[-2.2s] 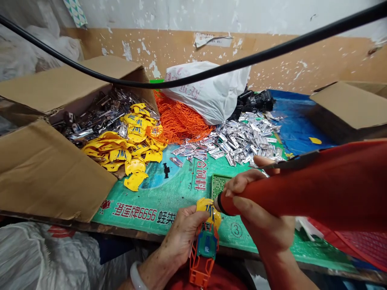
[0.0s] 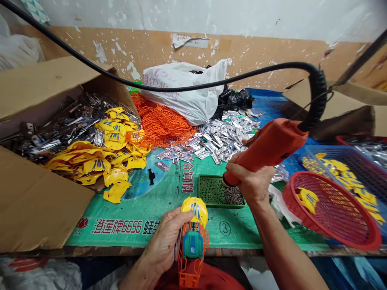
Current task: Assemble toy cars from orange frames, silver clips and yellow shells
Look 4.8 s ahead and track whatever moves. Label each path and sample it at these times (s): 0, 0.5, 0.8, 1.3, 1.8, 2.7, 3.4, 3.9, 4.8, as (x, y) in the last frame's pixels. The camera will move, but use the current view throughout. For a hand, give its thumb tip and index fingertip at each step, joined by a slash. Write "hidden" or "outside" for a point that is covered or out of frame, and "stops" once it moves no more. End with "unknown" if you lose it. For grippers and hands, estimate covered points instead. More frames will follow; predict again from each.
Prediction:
orange electric screwdriver: (268, 150) (284, 144) (292, 179) (267, 185) (264, 182) (269, 193) (301, 166) (274, 150) (270, 152)
orange toy car frame with yellow shell: (193, 241) (194, 242) (193, 235) (193, 234) (192, 234) (192, 237) (189, 233) (193, 239) (199, 244)
left hand: (197, 213)/(200, 214) (196, 212)/(200, 213) (193, 207)/(197, 207) (193, 206)/(194, 208) (193, 206)/(195, 210) (192, 207)/(193, 209) (191, 205)/(194, 209) (197, 209)/(200, 210) (202, 222)/(205, 219)
right hand: (228, 163)/(236, 162) (236, 159)/(247, 153) (258, 185)/(277, 140) (231, 194)/(248, 151) (225, 193)/(242, 152) (211, 204)/(229, 167) (244, 177)/(270, 136) (230, 164)/(238, 163) (227, 165)/(237, 164)

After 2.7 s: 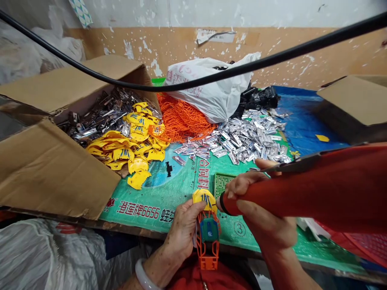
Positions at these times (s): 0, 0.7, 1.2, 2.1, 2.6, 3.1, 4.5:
orange electric screwdriver: (311, 190) (361, 165) (313, 150) (307, 152) (338, 189) hidden (326, 207)
orange toy car frame with yellow shell: (207, 228) (205, 224) (209, 230) (215, 236) (221, 234) stops
left hand: (210, 200)/(209, 203) (209, 199)/(211, 203) (214, 203)/(216, 205) (219, 216)/(222, 214) (224, 220)/(226, 208) (220, 217)/(224, 212) (219, 217)/(221, 219)
right hand: (237, 197)/(258, 163) (276, 174)/(312, 134) (253, 163)/(262, 162) (250, 163)/(261, 163) (295, 194)/(331, 158) (266, 200)/(286, 168) (240, 209)/(266, 168)

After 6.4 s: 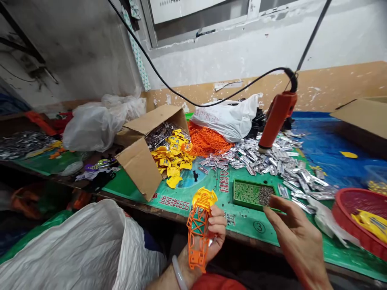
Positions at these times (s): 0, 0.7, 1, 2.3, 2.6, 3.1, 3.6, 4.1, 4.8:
orange toy car frame with yellow shell: (200, 226) (213, 214) (209, 210) (195, 195) (198, 197) (207, 193) (210, 193) (202, 192) (191, 199)
silver clip: hidden hidden hidden hidden hidden (211, 188) (221, 187) (232, 164) hidden
left hand: (216, 212)/(209, 212) (200, 198)/(207, 197) (198, 196)/(204, 194) (192, 185)/(193, 186) (195, 192)/(195, 186) (206, 189)/(204, 182) (204, 189)/(201, 182) (196, 194)/(194, 185) (188, 195)/(188, 188)
right hand: (267, 207)/(270, 200) (238, 215)/(232, 215) (220, 224)/(218, 211) (223, 169)/(225, 167) (220, 166)/(222, 165) (211, 192)/(209, 186) (222, 188)/(222, 186) (232, 166)/(232, 164) (181, 159)/(182, 159)

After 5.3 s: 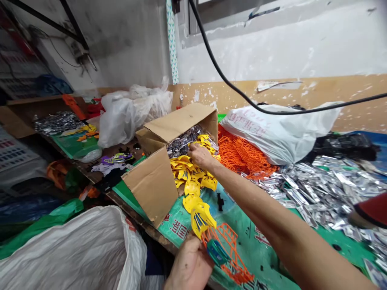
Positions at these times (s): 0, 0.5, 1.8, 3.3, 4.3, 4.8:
orange toy car frame with yellow shell: (218, 246) (216, 241) (249, 244) (199, 284) hidden hidden
left hand: (215, 241)/(214, 228) (212, 231)/(213, 227) (249, 246)/(245, 224) outside unknown
right hand: (188, 160)/(187, 154) (182, 155)/(182, 150) (294, 245)/(299, 247) unknown

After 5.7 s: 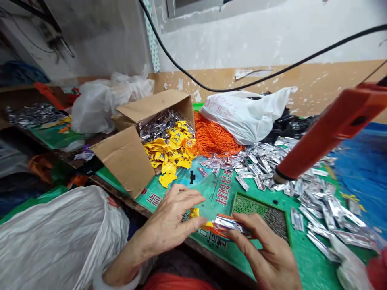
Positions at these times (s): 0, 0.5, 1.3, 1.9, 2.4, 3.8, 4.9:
orange toy car frame with yellow shell: (212, 226) (210, 226) (215, 230) (217, 233) (219, 239) (236, 240) (233, 237)
silver clip: (229, 223) (220, 215) (223, 225) (224, 226) (225, 235) (245, 264) hidden
left hand: (207, 220)/(210, 207) (208, 225)/(209, 228) (211, 234)/(212, 237) (215, 237)/(213, 240) (214, 245)/(217, 238) (227, 257)/(237, 261) (221, 258)/(234, 258)
right hand: (233, 234)/(230, 220) (223, 221)/(222, 212) (226, 232)/(225, 223) (234, 234)/(227, 221) (232, 241)/(227, 230) (251, 266)/(248, 254) (240, 263)/(244, 252)

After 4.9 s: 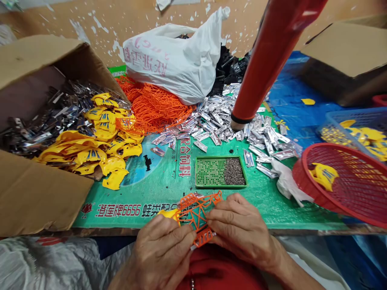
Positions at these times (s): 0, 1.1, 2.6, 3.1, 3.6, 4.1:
orange toy car frame with yellow shell: (195, 216) (201, 220) (192, 226) (176, 252) (172, 251) (177, 241)
silver clip: hidden hidden (198, 246) (183, 228) (181, 225) (182, 225)
left hand: (186, 245)/(198, 238) (192, 244)/(199, 233) (191, 245)/(190, 257) (181, 246)/(182, 246) (179, 242)/(181, 241) (181, 241)/(180, 248)
right hand: (206, 237)/(207, 226) (218, 237)/(212, 230) (202, 245)/(203, 248) (180, 230)/(197, 235) (178, 228)/(196, 229) (196, 220)/(194, 207)

